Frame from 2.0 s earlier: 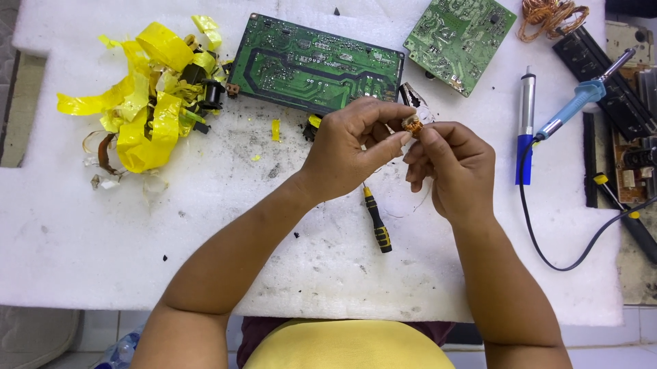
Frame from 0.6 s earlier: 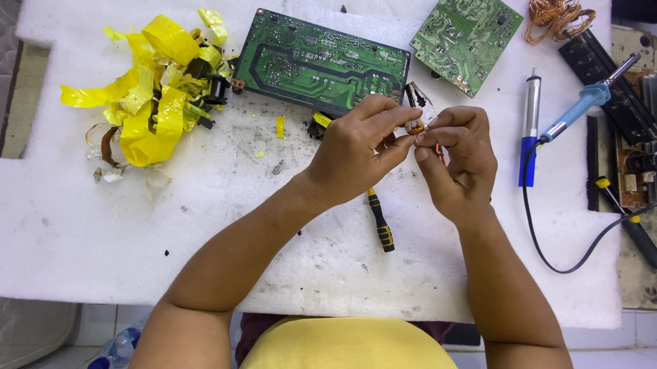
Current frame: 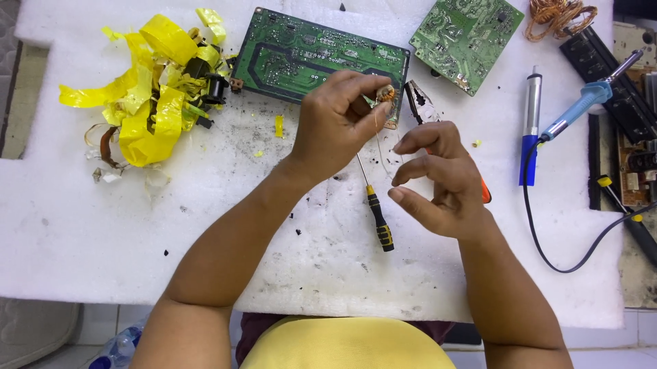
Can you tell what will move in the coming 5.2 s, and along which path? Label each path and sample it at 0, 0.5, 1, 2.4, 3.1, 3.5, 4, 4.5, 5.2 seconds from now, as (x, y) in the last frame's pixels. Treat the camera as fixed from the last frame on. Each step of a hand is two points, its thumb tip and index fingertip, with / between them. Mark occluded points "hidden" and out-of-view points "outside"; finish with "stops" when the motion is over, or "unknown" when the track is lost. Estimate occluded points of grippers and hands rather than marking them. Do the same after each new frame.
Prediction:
small toroid coil with copper wire: (386, 93) (389, 98) (396, 92) (405, 122) (362, 74) (389, 91) (409, 117) (404, 121) (407, 124)
left hand: (384, 105)/(387, 82) (389, 107)/(387, 81) (387, 102)/(392, 82) (403, 130)/(408, 109) (364, 84)/(363, 64) (386, 100)/(390, 80) (401, 126)/(411, 104) (400, 128)/(408, 107) (405, 132)/(407, 112)
right hand: (390, 193)/(398, 184) (396, 169)/(371, 154) (409, 138)/(415, 121) (410, 133)/(423, 114) (390, 197)/(392, 203) (398, 140)/(409, 111) (410, 131)/(412, 127) (410, 133)/(420, 117) (390, 160)/(414, 173)

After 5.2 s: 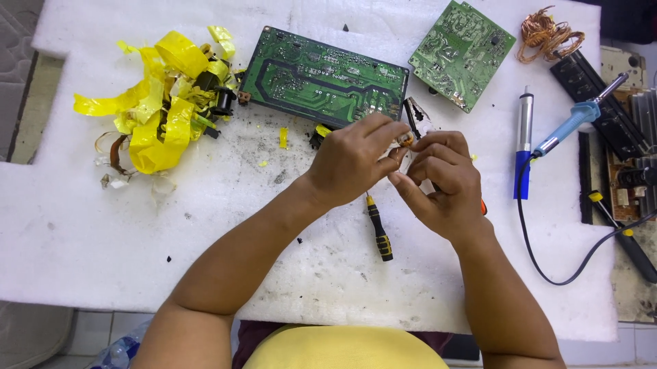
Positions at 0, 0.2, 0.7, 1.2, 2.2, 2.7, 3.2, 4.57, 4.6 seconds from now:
small toroid coil with copper wire: (407, 139) (404, 135) (369, 94) (330, 59) (412, 131) (410, 128) (401, 117) (376, 108) (370, 104)
left hand: (405, 147)/(407, 128) (401, 140)/(406, 122) (368, 104)/(365, 84) (332, 67)/(329, 58) (401, 137)/(412, 115) (402, 137)/(410, 110) (396, 132)/(399, 94) (370, 115)/(375, 97) (365, 112)/(368, 93)
right hand: (390, 173)/(413, 186) (404, 160)/(404, 163) (362, 216)/(359, 211) (342, 272)/(349, 267) (432, 146)/(443, 130) (422, 155)/(419, 150) (418, 152)/(418, 143) (376, 208)/(380, 178) (375, 215)/(376, 189)

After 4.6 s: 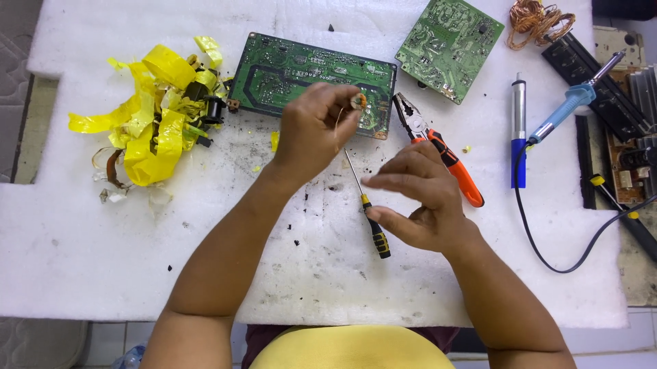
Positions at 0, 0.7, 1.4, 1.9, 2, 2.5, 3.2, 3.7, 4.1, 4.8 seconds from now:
small toroid coil with copper wire: (358, 101) (377, 108) (399, 136) (400, 146) (397, 142) (396, 134) (376, 115) (307, 64) (317, 69) (343, 78)
left hand: (353, 110)/(355, 91) (372, 123)/(376, 101) (391, 147)/(400, 123) (395, 153)/(403, 130) (392, 150)/(401, 129) (390, 138)/(398, 121) (371, 123)/(374, 105) (308, 79)/(308, 64) (323, 80)/(318, 67) (339, 89)/(348, 80)
right hand: (366, 212)/(366, 187) (415, 142)/(422, 135) (407, 148)/(402, 148) (406, 146)/(404, 144) (402, 146)/(407, 142) (390, 185)/(401, 171) (375, 181)/(376, 172) (356, 232)/(347, 220) (371, 229)/(369, 229) (377, 174)/(360, 173)

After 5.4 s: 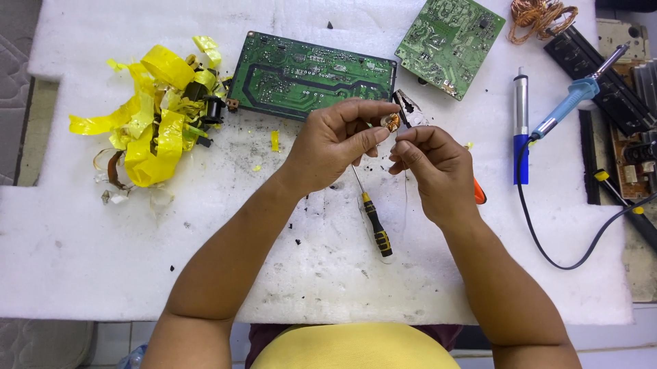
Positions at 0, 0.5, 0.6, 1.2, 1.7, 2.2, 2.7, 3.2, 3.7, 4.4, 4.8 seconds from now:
small toroid coil with copper wire: (391, 121) (393, 128) (382, 115) (394, 132) (333, 76) (280, 45) (365, 96) (386, 116) (402, 137) (389, 130) (369, 106)
left hand: (386, 131)/(394, 104) (387, 136)/(396, 112) (379, 125)/(385, 97) (392, 140)/(398, 120) (331, 83)/(330, 64) (277, 52)/(285, 43) (362, 102)/(368, 87) (381, 124)/(388, 101) (394, 144)/(405, 122) (389, 137)/(395, 116) (366, 115)/(371, 97)
right hand: (401, 144)/(398, 140) (398, 146)/(400, 136) (396, 149)/(396, 141) (401, 143)/(405, 140) (354, 227)/(351, 211) (344, 238)/(356, 240) (388, 154)/(390, 134) (396, 147)/(393, 140) (404, 142)/(402, 139) (396, 143)/(407, 125) (362, 204)/(371, 191)

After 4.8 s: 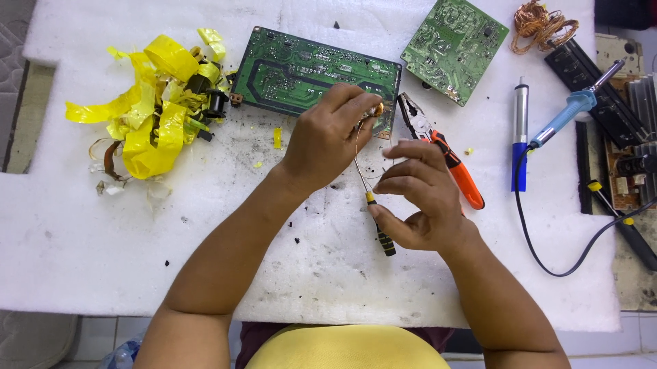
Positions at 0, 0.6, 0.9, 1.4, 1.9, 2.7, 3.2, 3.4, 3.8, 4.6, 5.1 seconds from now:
small toroid coil with copper wire: (377, 109) (334, 74) (308, 58) (393, 133) (397, 138) (399, 142) (323, 66) (316, 63) (322, 70) (400, 137) (400, 153)
black and yellow screwdriver: (373, 205) (383, 185) (397, 180) stops
left hand: (373, 117)/(379, 99) (331, 83)/(331, 62) (308, 68)/(308, 48) (387, 141)/(399, 120) (392, 144)/(404, 124) (394, 149)/(407, 129) (322, 78)/(321, 54) (312, 74)/(314, 51) (322, 81)/(325, 61) (396, 142)/(399, 125) (393, 150)/(403, 139)
right hand: (366, 205)/(376, 193) (361, 229)/(348, 209) (353, 249)/(361, 251) (417, 144)/(414, 137) (401, 154)/(397, 150) (402, 157)/(401, 155) (345, 254)/(366, 245) (368, 226)/(345, 204) (358, 214)/(339, 217) (409, 149)/(414, 141) (411, 151)/(407, 148)

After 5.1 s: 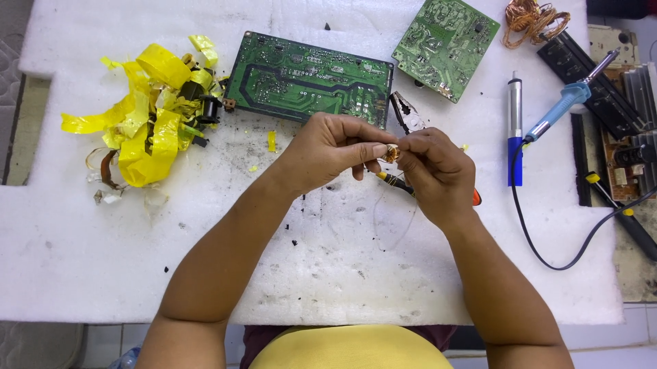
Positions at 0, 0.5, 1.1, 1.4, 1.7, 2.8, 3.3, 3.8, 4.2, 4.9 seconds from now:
small toroid coil with copper wire: (391, 153) (383, 144) (365, 120) (372, 121) (385, 139) (188, 19) (255, 31) (394, 142) (379, 169) (385, 136)
left hand: (384, 150)/(394, 139) (376, 142)/(386, 129) (356, 118)/(367, 105) (360, 119)/(372, 107) (376, 139)/(388, 129) (182, 25)/(189, 15) (251, 38)/(249, 26) (390, 144)/(394, 131) (362, 121)/(374, 114) (390, 146)/(394, 119)
right hand: (402, 150)/(398, 147) (398, 149)/(394, 145) (374, 185)/(379, 136) (401, 146)/(398, 134) (399, 149)/(394, 146) (403, 170)/(406, 171) (417, 143)/(420, 106) (405, 144)/(406, 141) (397, 163)/(392, 164) (417, 151)/(416, 146)

